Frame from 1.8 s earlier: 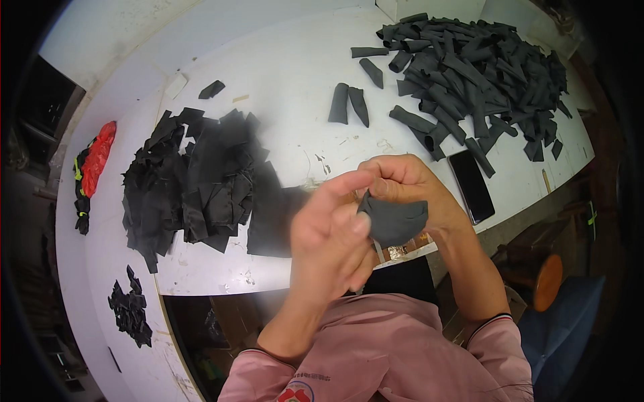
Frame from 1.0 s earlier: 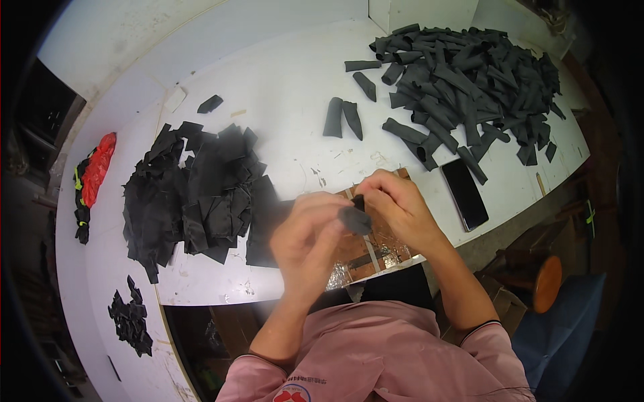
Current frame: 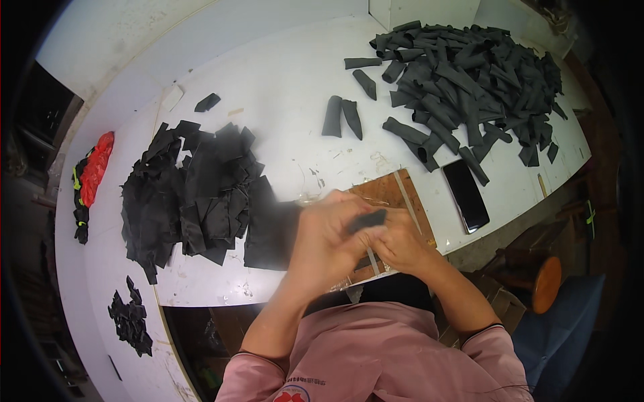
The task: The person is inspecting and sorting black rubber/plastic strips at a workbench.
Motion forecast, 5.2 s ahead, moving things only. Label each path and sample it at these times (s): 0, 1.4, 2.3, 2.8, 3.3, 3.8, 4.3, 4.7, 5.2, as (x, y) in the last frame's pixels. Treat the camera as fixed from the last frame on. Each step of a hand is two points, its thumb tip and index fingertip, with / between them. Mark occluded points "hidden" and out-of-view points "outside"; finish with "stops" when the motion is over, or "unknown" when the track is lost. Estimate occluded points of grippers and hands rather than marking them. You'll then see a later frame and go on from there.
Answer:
dark gray fabric sleeve: hidden hidden hidden (293, 284) (327, 273) (330, 260) (335, 250) (361, 269) (347, 265)
left hand: (376, 233)/(370, 225) outside unknown
right hand: (360, 232)/(365, 228) (402, 191)/(390, 209) (263, 181)/(271, 179) (318, 270)/(302, 236) (341, 283)/(346, 256) (341, 271)/(342, 262) (342, 261)/(341, 268) (368, 263)/(367, 260) (362, 236)/(366, 248)

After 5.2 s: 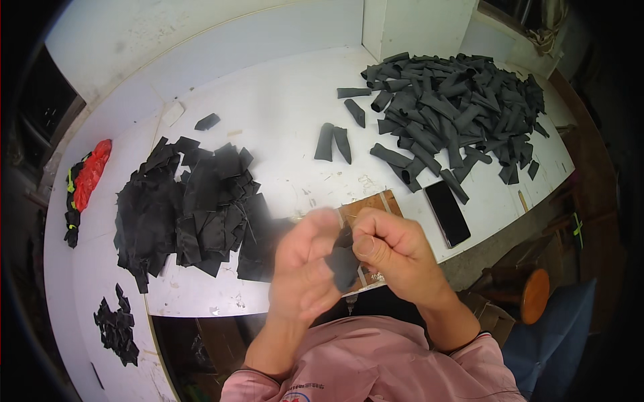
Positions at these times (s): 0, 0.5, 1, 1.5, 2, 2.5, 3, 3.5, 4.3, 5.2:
dark gray fabric sleeve: (342, 263) (330, 215) (343, 231) (349, 241) (347, 240) (338, 235) (355, 233) (355, 235) (356, 232) (332, 229)
left hand: (327, 257)/(331, 215) (315, 212)/(332, 187) (335, 221)/(338, 217) (326, 230)/(340, 219) (337, 236)/(334, 213) (331, 233)/(331, 227) (366, 236)/(365, 227) (361, 234)/(363, 224) (355, 233)/(356, 223) (300, 221)/(310, 211)
right hand: (355, 238)/(358, 250) (342, 204)/(346, 223) (347, 213)/(346, 228) (346, 226)/(348, 240) (348, 227)/(347, 235) (343, 250)/(357, 241) (350, 244)/(347, 237) (347, 247)/(345, 239) (343, 249)/(342, 238) (341, 247)/(359, 242)

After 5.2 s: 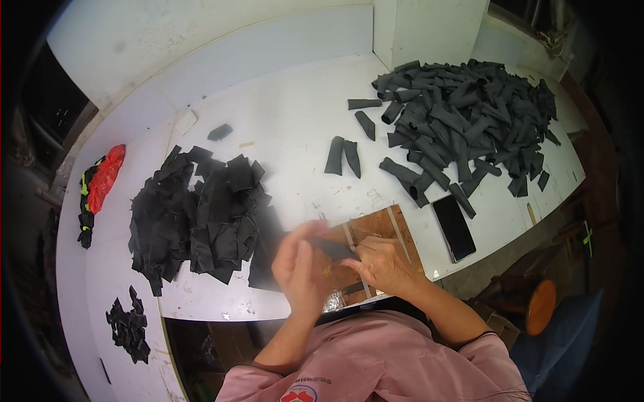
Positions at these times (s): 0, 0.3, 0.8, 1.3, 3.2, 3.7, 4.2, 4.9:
dark gray fabric sleeve: (335, 250) (299, 279) (293, 327) (316, 311) (340, 313) (346, 313) (345, 314) (349, 307)
left hand: (303, 245)/(314, 235) (311, 275)/(288, 250) (284, 325)/(323, 316) (317, 306)/(314, 296) (321, 305)/(319, 293) (335, 307)/(327, 292) (330, 308)/(317, 273) (323, 294)/(323, 285)
right hand: (344, 265)/(362, 261) (341, 274)/(350, 276) (328, 309)/(327, 286) (333, 305)/(336, 301) (340, 305)/(345, 295) (351, 285)/(348, 290) (349, 288)/(343, 288) (352, 280)/(351, 274)

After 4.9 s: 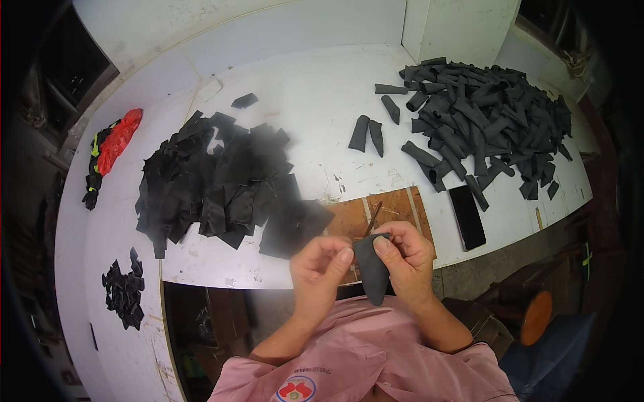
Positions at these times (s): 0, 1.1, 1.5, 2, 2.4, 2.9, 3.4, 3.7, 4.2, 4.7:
dark gray fabric sleeve: (371, 269) (356, 286) (365, 274) (355, 273) (362, 270) (363, 271) (362, 269) (349, 246) (355, 237) (343, 179)
left hand: (347, 253)/(348, 245) (350, 256)/(346, 257) (341, 251)/(345, 246) (351, 252)/(350, 249) (348, 257)/(348, 253) (348, 256)/(348, 251) (346, 248)/(352, 247) (316, 224)/(328, 222) (338, 208)/(340, 204) (292, 143)/(301, 139)
right hand: (378, 242)/(377, 236) (356, 259)/(364, 256) (366, 249)/(368, 245) (356, 258)/(360, 251) (355, 246)/(361, 242) (367, 240)/(367, 241) (359, 253)/(360, 242) (357, 254)/(360, 251) (362, 247)/(365, 241) (395, 227)/(390, 225)

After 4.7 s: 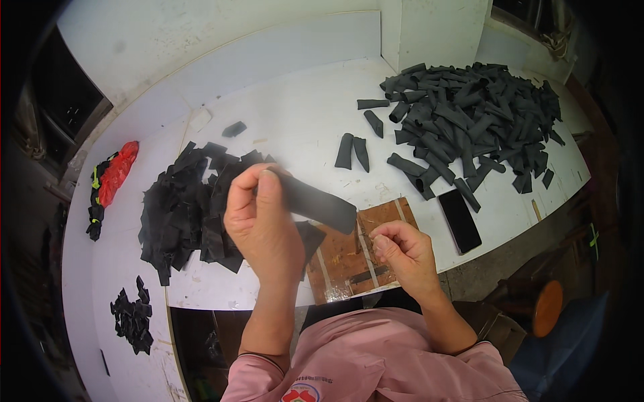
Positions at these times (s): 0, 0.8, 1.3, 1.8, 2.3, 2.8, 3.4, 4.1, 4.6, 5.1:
dark gray fabric sleeve: (314, 202) (352, 233) (371, 223) (362, 228) (360, 230) (358, 228) (360, 261) (361, 302) (362, 299) (355, 294)
left hand: (263, 175)/(273, 169) (342, 223)/(346, 216) (355, 220)/(365, 207) (355, 230)/(362, 216) (356, 231)/(359, 219) (355, 225)/(360, 215) (314, 254)/(321, 257) (334, 275)/(339, 272) stops
right hand: (378, 241)/(375, 239) (356, 237)/(369, 239) (362, 234)/(362, 222) (359, 236)/(359, 227) (358, 236)/(356, 222) (357, 237)/(356, 225) (326, 272)/(335, 268) (357, 282)/(354, 276) (359, 286)/(361, 278) (341, 280)/(347, 278)

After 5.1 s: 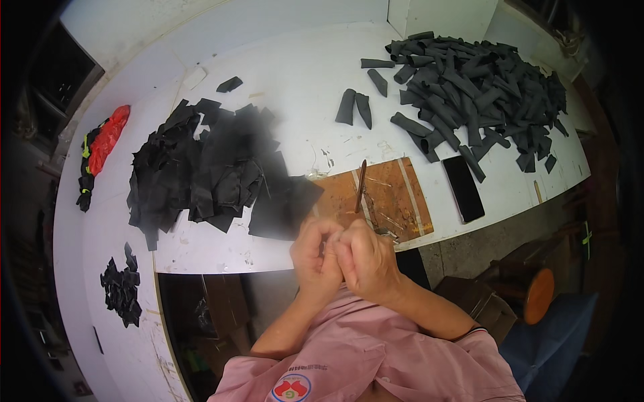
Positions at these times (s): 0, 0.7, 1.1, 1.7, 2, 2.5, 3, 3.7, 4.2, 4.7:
dark gray fabric sleeve: (356, 254) (346, 246) (356, 247) (355, 251) (360, 250) (359, 256) (358, 256) (352, 253) (351, 262) (358, 263)
left hand: (339, 234)/(338, 234) (339, 232)/(339, 233) (322, 221)/(332, 217) (333, 225)/(347, 226) (336, 233)/(343, 225) (349, 252)/(346, 241) (348, 250)/(345, 243) (354, 257)/(348, 241) (338, 242)/(339, 238) (335, 241)/(346, 239)
right hand: (341, 238)/(349, 236) (346, 223)/(354, 223) (363, 227)/(366, 229) (358, 236)/(363, 235) (366, 236)/(369, 234) (365, 248)/(367, 238) (373, 240)/(373, 237) (361, 252)/(357, 238) (359, 256)/(363, 242) (371, 245)/(369, 245)

